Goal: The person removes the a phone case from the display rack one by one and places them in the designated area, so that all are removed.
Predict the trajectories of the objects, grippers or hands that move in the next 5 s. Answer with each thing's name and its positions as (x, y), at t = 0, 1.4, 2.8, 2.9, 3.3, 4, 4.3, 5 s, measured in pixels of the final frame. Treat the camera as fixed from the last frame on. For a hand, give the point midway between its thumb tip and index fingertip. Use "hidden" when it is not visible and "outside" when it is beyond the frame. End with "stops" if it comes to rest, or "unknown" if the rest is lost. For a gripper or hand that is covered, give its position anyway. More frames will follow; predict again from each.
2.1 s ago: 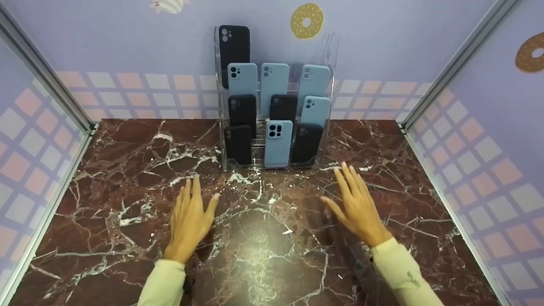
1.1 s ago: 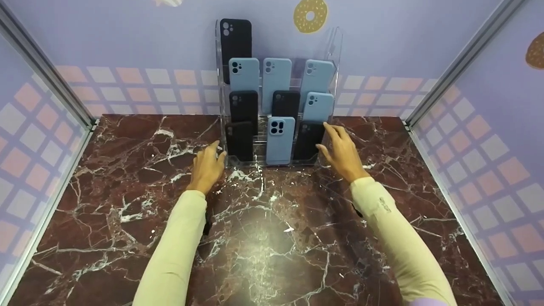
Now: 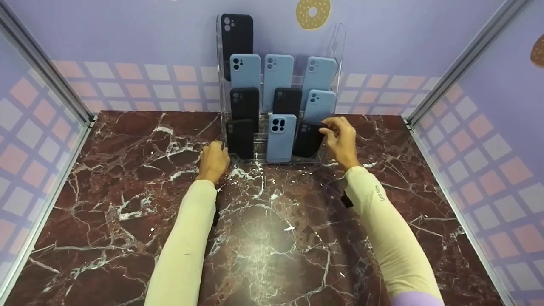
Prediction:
black phone case: (308, 140) (266, 194) (251, 205) stops
right hand: (319, 122) (273, 166) (256, 177) (256, 178) (256, 177) (265, 162) (280, 134) (289, 116)

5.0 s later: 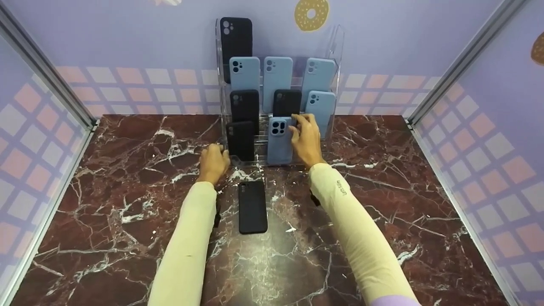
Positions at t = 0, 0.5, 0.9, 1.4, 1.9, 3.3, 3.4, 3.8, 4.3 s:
blue phone case with large camera cutout: (280, 140) (281, 142) (281, 141) (284, 136) (290, 163) (281, 205) stops
right hand: (289, 117) (289, 120) (289, 118) (294, 116) (299, 137) (285, 175) stops

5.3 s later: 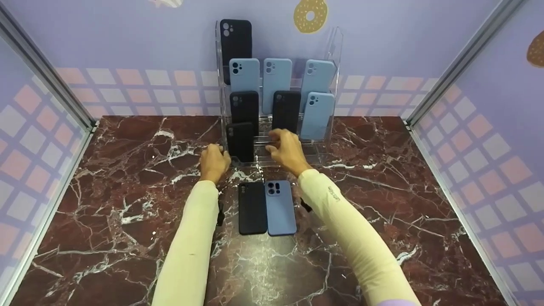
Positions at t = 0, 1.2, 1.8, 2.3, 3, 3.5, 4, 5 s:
black phone case: (241, 142) (241, 146) (247, 138) (266, 137) (304, 164) (312, 189) (310, 202) (305, 204)
right hand: (265, 138) (247, 128) (260, 122) (281, 120) (314, 141) (318, 162) (313, 174) (308, 178)

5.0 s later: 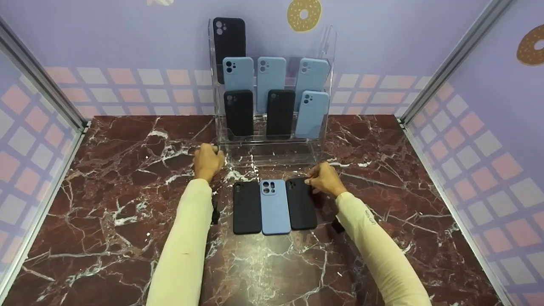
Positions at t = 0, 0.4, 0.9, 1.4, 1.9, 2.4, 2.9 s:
right hand: (304, 177) (303, 177) (311, 143) (319, 106) (319, 97) (323, 98) (330, 88)

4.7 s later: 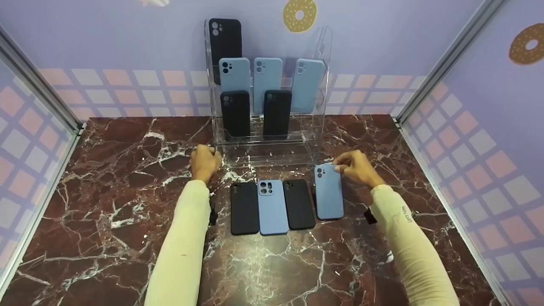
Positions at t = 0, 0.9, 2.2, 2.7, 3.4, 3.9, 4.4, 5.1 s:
light blue phone case: (329, 191) (325, 200) stops
black phone case: (277, 112) (277, 112) (277, 112) (277, 112) (277, 112) (277, 114) (277, 117) (295, 109)
right hand: (332, 164) (323, 173) (316, 141) (297, 107) (286, 97) (285, 98) (288, 99) (311, 91)

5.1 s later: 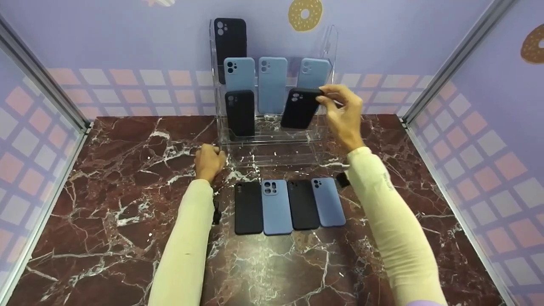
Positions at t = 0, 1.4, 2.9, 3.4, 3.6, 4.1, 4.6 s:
black phone case: (300, 109) (359, 182) (353, 200) (351, 202) (351, 202) (351, 202) hidden
right hand: (316, 91) (366, 155) (352, 174) (351, 173) (343, 168) (306, 158) (267, 135)

